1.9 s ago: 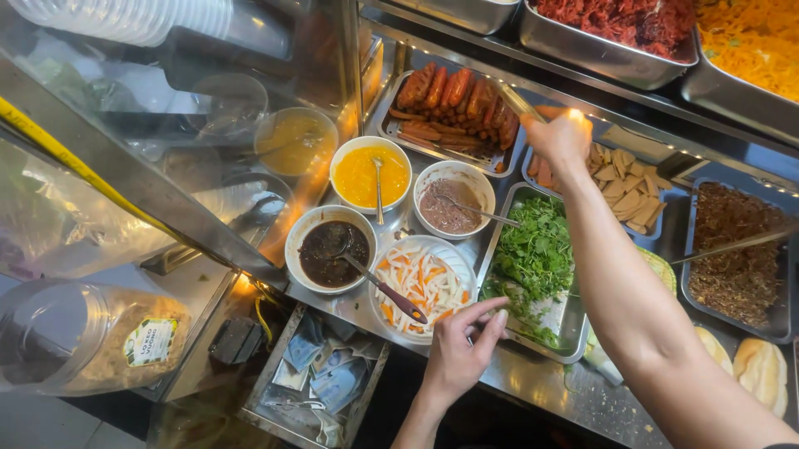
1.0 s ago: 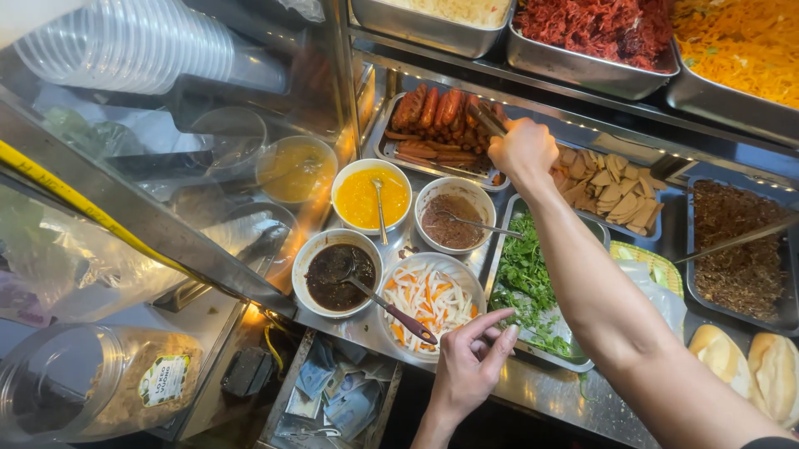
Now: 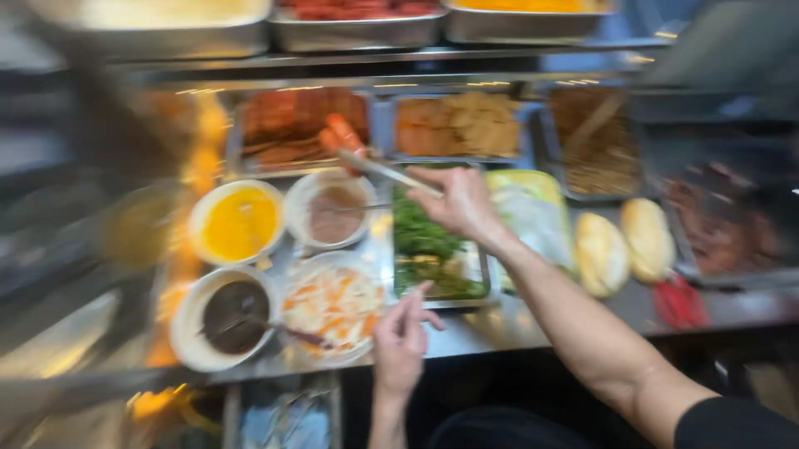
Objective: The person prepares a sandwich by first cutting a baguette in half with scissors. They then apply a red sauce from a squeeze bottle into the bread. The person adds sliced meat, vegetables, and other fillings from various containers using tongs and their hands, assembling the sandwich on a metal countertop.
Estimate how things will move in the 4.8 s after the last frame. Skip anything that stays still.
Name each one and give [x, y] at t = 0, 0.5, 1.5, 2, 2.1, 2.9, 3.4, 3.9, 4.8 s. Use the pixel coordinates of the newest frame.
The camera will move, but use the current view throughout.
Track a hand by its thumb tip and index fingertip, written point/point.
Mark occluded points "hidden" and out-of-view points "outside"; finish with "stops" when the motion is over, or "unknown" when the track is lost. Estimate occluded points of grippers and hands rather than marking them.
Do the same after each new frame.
metal tongs: [390, 173] [763, 272] [268, 110] [286, 105] [332, 119] [727, 255] [736, 236] [720, 225] [770, 232]
red-handled scissors: [675, 297] [675, 297] [675, 297] [675, 297] [675, 297] [675, 297] [671, 307] outside outside
red sausage: [345, 137] [741, 224] hidden hidden hidden [697, 222] [697, 222] [760, 209] outside
red sausage: [243, 120] [243, 120] [243, 120] [251, 116] [280, 117] [779, 219] stops
left hand: [420, 300]/[438, 305] [636, 267]/[616, 228] [337, 335]/[344, 325] [322, 310]/[332, 300] [343, 296]/[352, 286] [745, 270]/[728, 281] [751, 254]/[710, 233] [738, 224]/[716, 240] [770, 228]/[772, 252]
right hand: [416, 192]/[414, 170] [770, 293]/[784, 280] [285, 125]/[288, 115] [303, 123]/[310, 104] [350, 141]/[354, 121] [752, 292]/[743, 275] [671, 319]/[672, 291] outside/[796, 364] outside/[790, 280]

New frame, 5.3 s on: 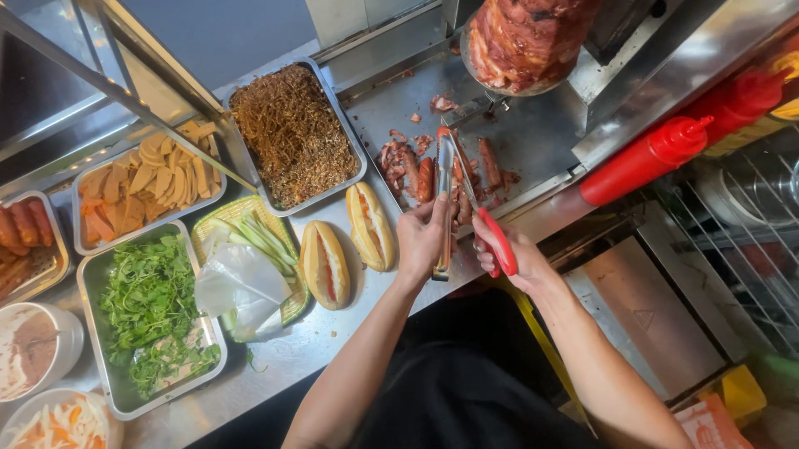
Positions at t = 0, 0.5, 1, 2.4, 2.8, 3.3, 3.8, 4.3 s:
metal tongs: [443, 203] [429, 201] [436, 214] [399, 215] [419, 207] [418, 195] [423, 207] [428, 209]
red-handled scissors: [481, 212] [480, 218] [481, 212] [474, 233] [464, 215] [478, 219] stops
red sausage: [451, 152] [452, 164] [472, 165] stops
red sausage: [424, 180] [424, 180] [424, 180] [415, 169] [425, 153] [436, 152] [437, 159] [446, 168]
left hand: [443, 194]/[455, 216] [430, 190]/[439, 212] [439, 202]/[450, 222] [406, 204]/[412, 224] [420, 194]/[429, 209] [418, 184]/[429, 203] [423, 197]/[435, 212] [429, 205]/[441, 220]
right hand: [471, 221]/[474, 237] [471, 223]/[476, 241] [475, 223]/[480, 236] [463, 249]/[478, 248] [458, 245]/[486, 207] [471, 228]/[475, 241] stops

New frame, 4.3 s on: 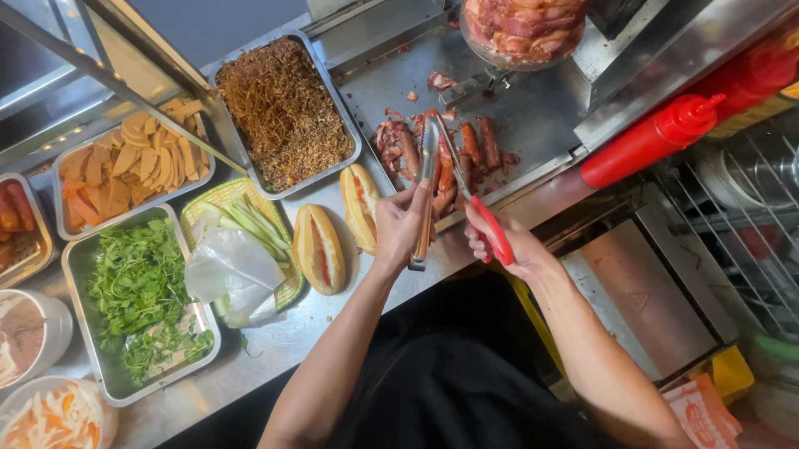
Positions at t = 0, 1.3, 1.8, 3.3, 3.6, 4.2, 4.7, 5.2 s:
metal tongs: [424, 191] [424, 201] [428, 206] [425, 185] [427, 176] [423, 179] [423, 187] [427, 204]
red-handled scissors: [473, 200] [473, 193] [479, 191] [464, 202] [468, 195] [472, 199] [469, 194] [476, 181]
red sausage: [443, 147] [448, 147] [451, 166] [435, 134] [436, 120] [442, 125] [442, 128] [438, 118]
left hand: [425, 186]/[438, 202] [425, 195]/[437, 211] [433, 200]/[442, 212] [423, 170]/[433, 195] [425, 165]/[438, 194] [422, 170]/[434, 181] [418, 176]/[430, 185] [429, 196]/[444, 206]
right hand: [465, 213]/[468, 225] [464, 198]/[465, 217] [471, 192]/[470, 208] [443, 212]/[449, 207] [456, 210]/[468, 220] [465, 208]/[469, 225] [461, 205]/[463, 217] [467, 189]/[471, 203]

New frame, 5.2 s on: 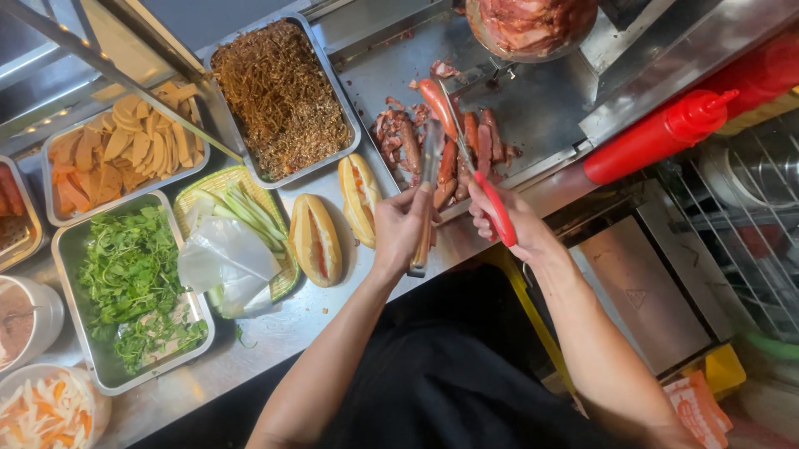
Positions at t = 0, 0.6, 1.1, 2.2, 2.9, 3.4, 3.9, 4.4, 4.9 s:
metal tongs: [426, 197] [413, 177] [416, 187] [410, 201] [385, 195] [436, 176] [372, 261] [388, 279] [213, 237]
red-handled scissors: [476, 175] [471, 193] [469, 189] [468, 195] [511, 179] [529, 159] stops
split baguette with red sauce: [315, 239] [315, 239] [315, 239] [315, 239] [315, 239] [315, 239] [311, 242] [289, 244] [121, 384]
red sausage: [438, 109] [439, 134] [447, 151] [445, 157] [447, 132] stops
left hand: [428, 189]/[443, 199] [411, 166]/[420, 170] [415, 181]/[426, 184] [409, 195]/[421, 208] [392, 186]/[399, 202] [438, 181]/[433, 179] [303, 270]/[283, 239] [283, 295]/[275, 257] [156, 396]/[85, 401]
right hand: [467, 183]/[470, 197] [462, 198]/[465, 213] [461, 198]/[460, 211] [457, 198]/[458, 214] [495, 195]/[522, 180] [456, 216]/[454, 201] [396, 279]/[396, 260] [414, 304]/[405, 281] [240, 281]/[259, 226]

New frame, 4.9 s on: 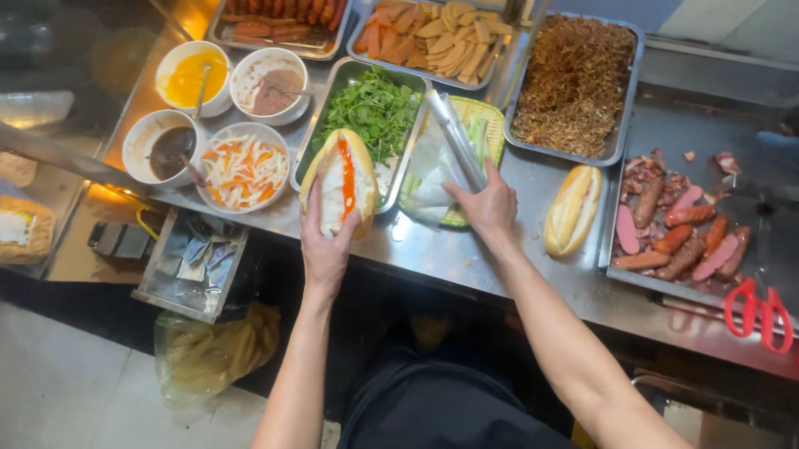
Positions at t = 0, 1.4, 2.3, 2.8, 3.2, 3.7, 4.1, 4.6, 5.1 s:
metal tongs: [457, 141] [405, 187] [432, 189] [515, 211] [652, 262] [625, 235] [709, 246] [672, 232] [707, 243]
split baguette with red sauce: [340, 183] [352, 135] [391, 150] [444, 157] [538, 182] [592, 191] [594, 189] [609, 180] [597, 166]
red sausage: [690, 216] [690, 216] [690, 216] [690, 216] [690, 216] [690, 216] [683, 210] [609, 185] [578, 172]
pink sausage slice: [627, 229] [627, 229] [627, 229] [627, 229] [617, 230] [588, 184] [590, 182] [616, 164] [593, 149]
cucumber strips: hidden [400, 134] [398, 164] [456, 169] [543, 193] [589, 219] [592, 210] [595, 197] [597, 184]
left hand: [359, 211]/[317, 174] [375, 173]/[329, 119] [407, 191]/[371, 126] [457, 204]/[426, 128] [546, 229]/[523, 148] [607, 242]/[577, 162] [602, 233]/[579, 159] [607, 231]/[601, 149] [606, 205]/[586, 135]
right hand: [447, 186]/[488, 161] [407, 217]/[427, 197] [437, 217]/[454, 200] [504, 245]/[533, 229] [655, 293]/[672, 274] [623, 268]/[645, 252] [700, 261]/[725, 260] [670, 269]/[688, 247] [697, 264]/[718, 253]

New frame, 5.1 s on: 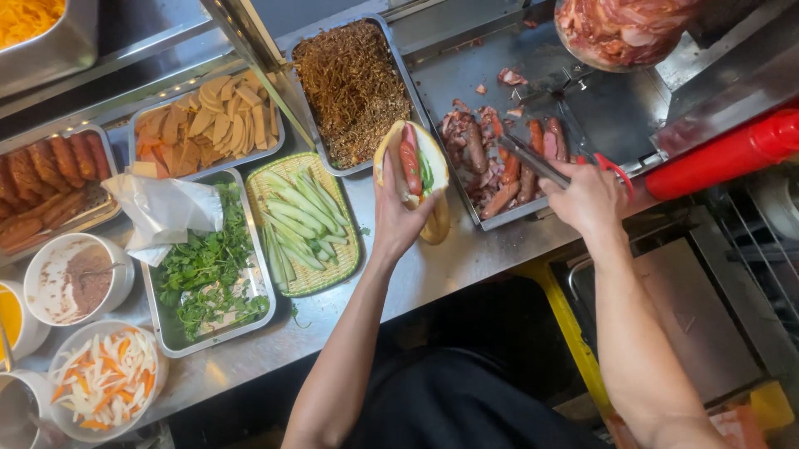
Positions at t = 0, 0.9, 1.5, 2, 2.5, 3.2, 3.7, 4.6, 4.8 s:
metal tongs: [534, 160] [354, 250] outside outside outside outside outside outside [30, 388]
split baguette with red sauce: [412, 163] [258, 213] outside outside outside outside outside outside outside
red sausage: [409, 166] [274, 207] outside outside outside outside outside outside outside
pink sausage slice: [408, 138] [250, 182] outside outside outside outside outside outside outside
cucumber strips: [426, 172] [289, 201] outside outside outside outside outside outside outside
left hand: [440, 192]/[385, 144] [278, 259]/[218, 223] outside outside outside outside outside outside outside
right hand: [539, 182]/[548, 161] [385, 269]/[372, 231] outside outside outside outside outside outside [57, 406]/[43, 362]

